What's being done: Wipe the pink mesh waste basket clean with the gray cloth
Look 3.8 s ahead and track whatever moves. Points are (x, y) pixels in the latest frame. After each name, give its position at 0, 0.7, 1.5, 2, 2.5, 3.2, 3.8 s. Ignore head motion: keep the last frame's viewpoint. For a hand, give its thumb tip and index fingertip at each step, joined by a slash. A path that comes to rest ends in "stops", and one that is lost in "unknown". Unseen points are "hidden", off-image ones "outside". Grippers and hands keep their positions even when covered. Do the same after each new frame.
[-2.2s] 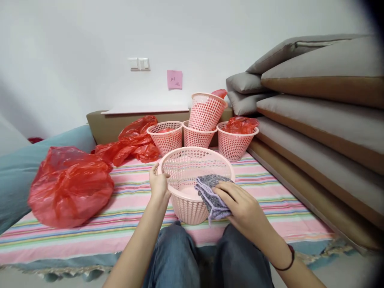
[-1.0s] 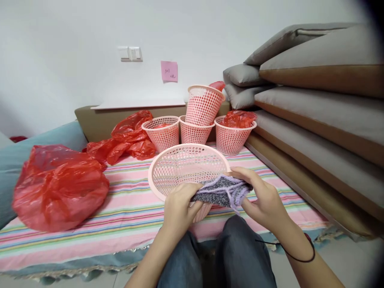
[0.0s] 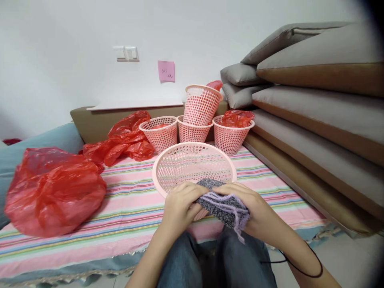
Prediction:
gray cloth with purple trim: (222, 205) (216, 197) (229, 185) (211, 202) (224, 195) (226, 195) (237, 183)
left hand: (201, 199)/(211, 195) (205, 204)/(192, 206) (190, 207)/(189, 212) (186, 208)/(182, 210) (188, 207)/(185, 209) (186, 204)/(179, 207) (187, 204)/(181, 208)
right hand: (225, 209)/(213, 195) (226, 220)/(212, 199) (234, 197)/(225, 186) (218, 221)/(203, 204) (229, 216)/(218, 196) (229, 218)/(223, 198) (241, 200)/(233, 183)

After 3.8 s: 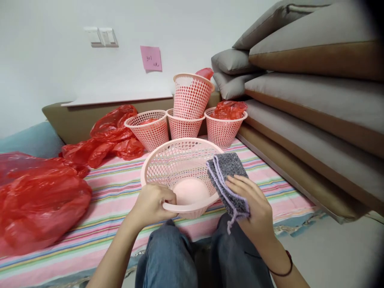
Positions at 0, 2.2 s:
pink mesh waste basket: (186, 178) (187, 191)
gray cloth with purple trim: (229, 183) (234, 193)
left hand: (177, 209)/(170, 214) (175, 221)/(173, 219)
right hand: (234, 202)/(225, 184) (237, 212)/(231, 193)

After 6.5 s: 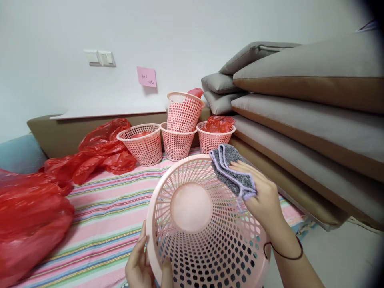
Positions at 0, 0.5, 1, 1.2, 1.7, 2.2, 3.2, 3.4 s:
gray cloth with purple trim: (233, 170) (181, 174) (209, 161) (202, 159) (173, 171) (218, 161) (155, 183) (139, 221)
right hand: (240, 185)/(228, 170) (195, 179)/(184, 167) (222, 173)/(211, 154) (208, 178)/(196, 159) (181, 185)/(168, 172) (228, 167)/(221, 164) (172, 195)/(150, 191) (156, 232)/(135, 233)

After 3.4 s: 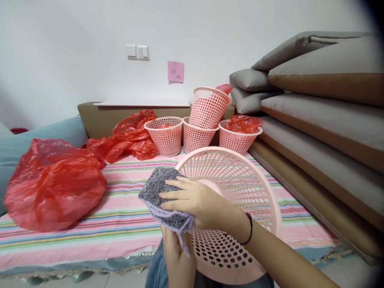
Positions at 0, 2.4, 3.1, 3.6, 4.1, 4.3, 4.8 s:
pink mesh waste basket: (223, 213) (221, 198) (215, 195) (220, 202) (231, 206) (233, 203) (235, 204)
gray cloth with purple trim: (166, 198) (200, 213) (206, 225) (254, 252) (273, 216) (273, 194) (238, 249)
left hand: (186, 224)/(178, 207) (176, 221)/(171, 195) (177, 215)/(165, 203) (175, 211)/(161, 200) (190, 209)/(182, 198) (195, 208)/(184, 194) (196, 211)/(183, 198)
right hand: (180, 211)/(163, 208) (202, 227)/(194, 212) (214, 235)/(204, 234) (264, 252)/(260, 264) (288, 223)/(276, 228) (286, 207)/(275, 207) (261, 270)/(234, 263)

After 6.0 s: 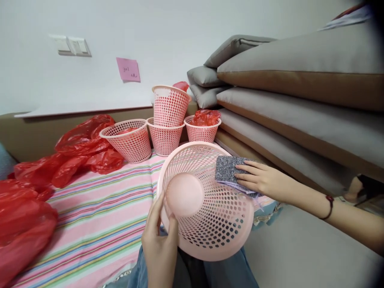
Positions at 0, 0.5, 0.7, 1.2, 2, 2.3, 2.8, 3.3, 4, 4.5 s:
pink mesh waste basket: (204, 201) (213, 204) (215, 206) (213, 203) (159, 203) (146, 210) (177, 185) (197, 183) (191, 187) (195, 186)
gray cloth with purple trim: (234, 174) (220, 154) (208, 157) (207, 154) (263, 192) (256, 200) (272, 205) (240, 201) (229, 183) (182, 180)
left hand: (174, 211)/(162, 192) (181, 210)/(167, 187) (183, 209)/(172, 186) (179, 210)/(167, 187) (125, 225)/(109, 218) (121, 242)/(115, 235) (156, 217)/(154, 208) (186, 204)/(177, 194) (175, 215)/(175, 207) (175, 215)/(175, 206)
right hand: (245, 183)/(238, 185) (233, 163)/(221, 164) (222, 167)/(210, 168) (217, 164)/(208, 164) (275, 203)/(276, 192) (264, 206)/(262, 198) (279, 212)/(278, 203) (244, 208)/(239, 201) (222, 194)/(230, 185) (185, 194)/(173, 178)

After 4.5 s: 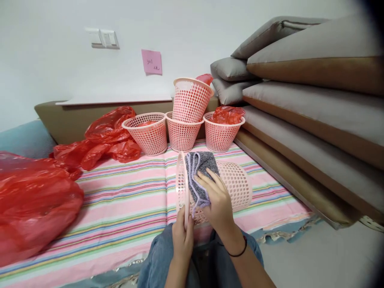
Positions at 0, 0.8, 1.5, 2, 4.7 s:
gray cloth with purple trim: (202, 179) (203, 190) (203, 184) (188, 152) (199, 179)
right hand: (204, 195)/(193, 176) (204, 210)/(191, 191) (204, 205)/(192, 184) (191, 156)/(188, 157) (202, 202)/(189, 182)

